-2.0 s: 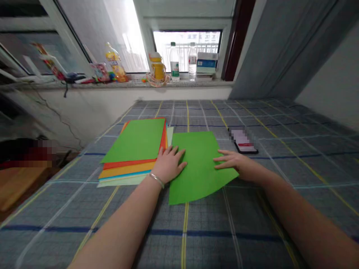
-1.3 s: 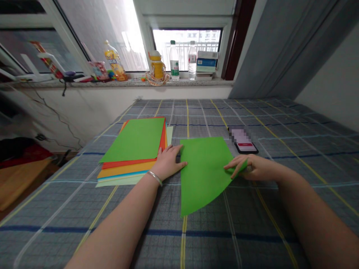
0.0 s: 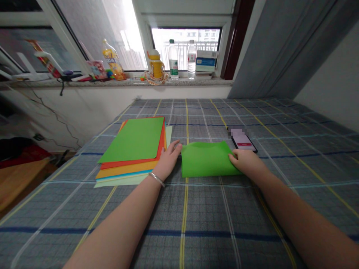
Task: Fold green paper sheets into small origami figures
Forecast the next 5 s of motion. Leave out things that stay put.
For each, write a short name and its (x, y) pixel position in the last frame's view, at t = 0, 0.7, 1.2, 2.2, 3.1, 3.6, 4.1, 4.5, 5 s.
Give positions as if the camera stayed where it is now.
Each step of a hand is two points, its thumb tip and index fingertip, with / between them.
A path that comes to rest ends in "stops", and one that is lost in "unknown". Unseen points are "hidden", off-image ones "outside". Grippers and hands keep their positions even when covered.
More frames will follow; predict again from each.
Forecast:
left hand: (179, 144)/(181, 141) (188, 154)/(181, 138) (187, 150)/(182, 141) (184, 150)/(182, 143) (182, 145)/(182, 143) (182, 145)/(182, 140) (181, 145)/(181, 139) (181, 147)/(183, 142) (181, 153)/(184, 149)
right hand: (230, 155)/(233, 160) (230, 155)/(232, 146) (226, 155)/(228, 142) (230, 146)/(233, 139) (235, 144)/(236, 140) (236, 143)/(235, 139) (236, 143)/(234, 140) (230, 146)/(228, 144) (224, 150)/(222, 149)

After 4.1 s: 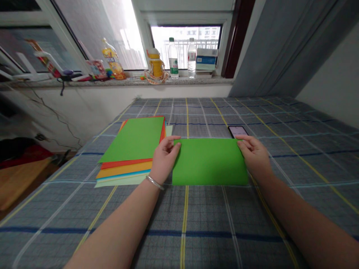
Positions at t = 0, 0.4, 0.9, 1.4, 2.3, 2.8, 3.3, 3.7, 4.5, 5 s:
green paper sheet: (209, 162) (208, 163) (208, 165) (209, 166) (208, 166) (206, 168) (204, 169) (205, 168) (207, 170) (207, 171)
left hand: (181, 145)/(181, 139) (181, 147)/(183, 141) (181, 153)/(184, 149) (182, 154)/(190, 148) (192, 158)/(199, 153) (192, 158)/(201, 153) (198, 161)/(200, 154) (204, 171)/(200, 154) (206, 184)/(209, 161) (205, 192)/(208, 160)
right hand: (237, 142)/(235, 139) (231, 145)/(229, 143) (225, 150)/(223, 148) (225, 150)/(222, 148) (224, 158)/(215, 148) (207, 163)/(202, 153) (206, 168)/(202, 153) (203, 178)/(202, 153) (206, 185)/(204, 153) (213, 189)/(205, 154)

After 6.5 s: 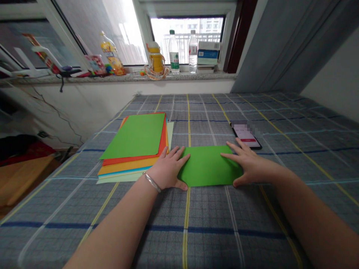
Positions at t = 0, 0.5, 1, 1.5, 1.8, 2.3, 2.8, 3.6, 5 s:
green paper sheet: (209, 166) (206, 151) (206, 150) (205, 149) (203, 147) (202, 145) (204, 145) (206, 147) (209, 147)
left hand: (186, 191)/(191, 156) (206, 175)/(208, 172) (209, 167)/(208, 166) (206, 163)/(204, 165) (201, 158)/(199, 160) (193, 152)/(194, 154) (195, 154)/(196, 156) (196, 160)/(197, 161) (190, 158)/(190, 158)
right hand: (235, 185)/(221, 156) (218, 172)/(215, 171) (213, 166)/(215, 168) (216, 164)/(217, 166) (221, 161)/(223, 163) (231, 159)/(232, 161) (220, 161)/(213, 157) (212, 165)/(210, 165) (216, 165)/(211, 164)

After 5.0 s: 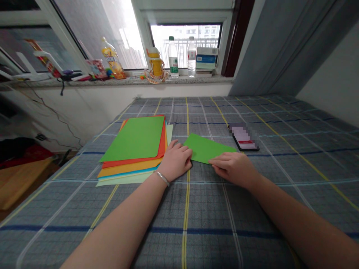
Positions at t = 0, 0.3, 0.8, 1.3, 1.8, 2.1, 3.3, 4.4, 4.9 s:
green paper sheet: (208, 149) (208, 149) (207, 152) (211, 154) (210, 155) (206, 153) (217, 157) (211, 161) (210, 162)
left hand: (189, 159)/(189, 160) (182, 157)/(183, 158) (178, 153)/(180, 152) (188, 161)/(191, 154) (188, 160)/(184, 153) (189, 157)/(189, 151) (200, 163)/(209, 158) (200, 155)/(202, 157) (197, 151)/(200, 146)
right hand: (214, 166)/(210, 165) (220, 164)/(214, 164) (223, 166)/(215, 166) (241, 167)/(222, 158) (237, 156)/(229, 157) (228, 156)/(223, 154) (228, 150)/(225, 152) (215, 156)/(215, 153) (216, 154)/(214, 152)

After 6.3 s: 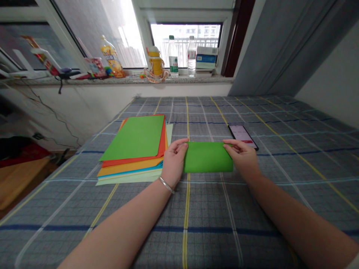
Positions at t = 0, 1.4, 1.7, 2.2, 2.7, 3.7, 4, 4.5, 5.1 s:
green paper sheet: (208, 157) (209, 163) (210, 164) (209, 165) stops
left hand: (188, 145)/(189, 141) (193, 155)/(198, 151) (199, 161)/(205, 156) (198, 162)/(205, 157) (198, 160)/(205, 157) (207, 178)/(205, 156) (203, 182)/(202, 156) (191, 184)/(190, 153) (197, 182)/(193, 152)
right hand: (224, 146)/(222, 142) (218, 154)/(216, 151) (218, 153)/(216, 151) (219, 157)/(209, 155) (211, 163)/(205, 155) (213, 180)/(205, 154) (220, 180)/(210, 155) (228, 180)/(216, 154) (223, 179)/(213, 159)

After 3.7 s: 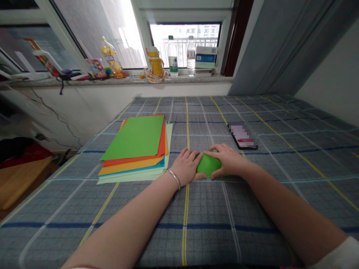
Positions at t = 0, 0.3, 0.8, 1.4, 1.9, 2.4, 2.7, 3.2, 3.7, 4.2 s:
green paper sheet: (208, 165) (207, 165) (206, 165) (206, 164) (205, 155) (205, 153) (205, 153) (204, 154) (202, 153) (201, 149)
left hand: (206, 177)/(204, 155) (202, 180)/(201, 155) (190, 182)/(189, 152) (196, 180)/(191, 150) (202, 174)/(201, 172) (206, 166)/(204, 166) (205, 162)/(201, 164) (197, 156)/(195, 158) (191, 153)/(190, 155) (188, 149)/(187, 151)
right hand: (212, 178)/(204, 153) (219, 178)/(209, 153) (226, 178)/(215, 152) (222, 177)/(212, 157) (214, 173)/(212, 174) (210, 165)/(210, 166) (210, 164)/(210, 166) (214, 162)/(213, 164) (216, 161)/(215, 163) (216, 154)/(212, 142)

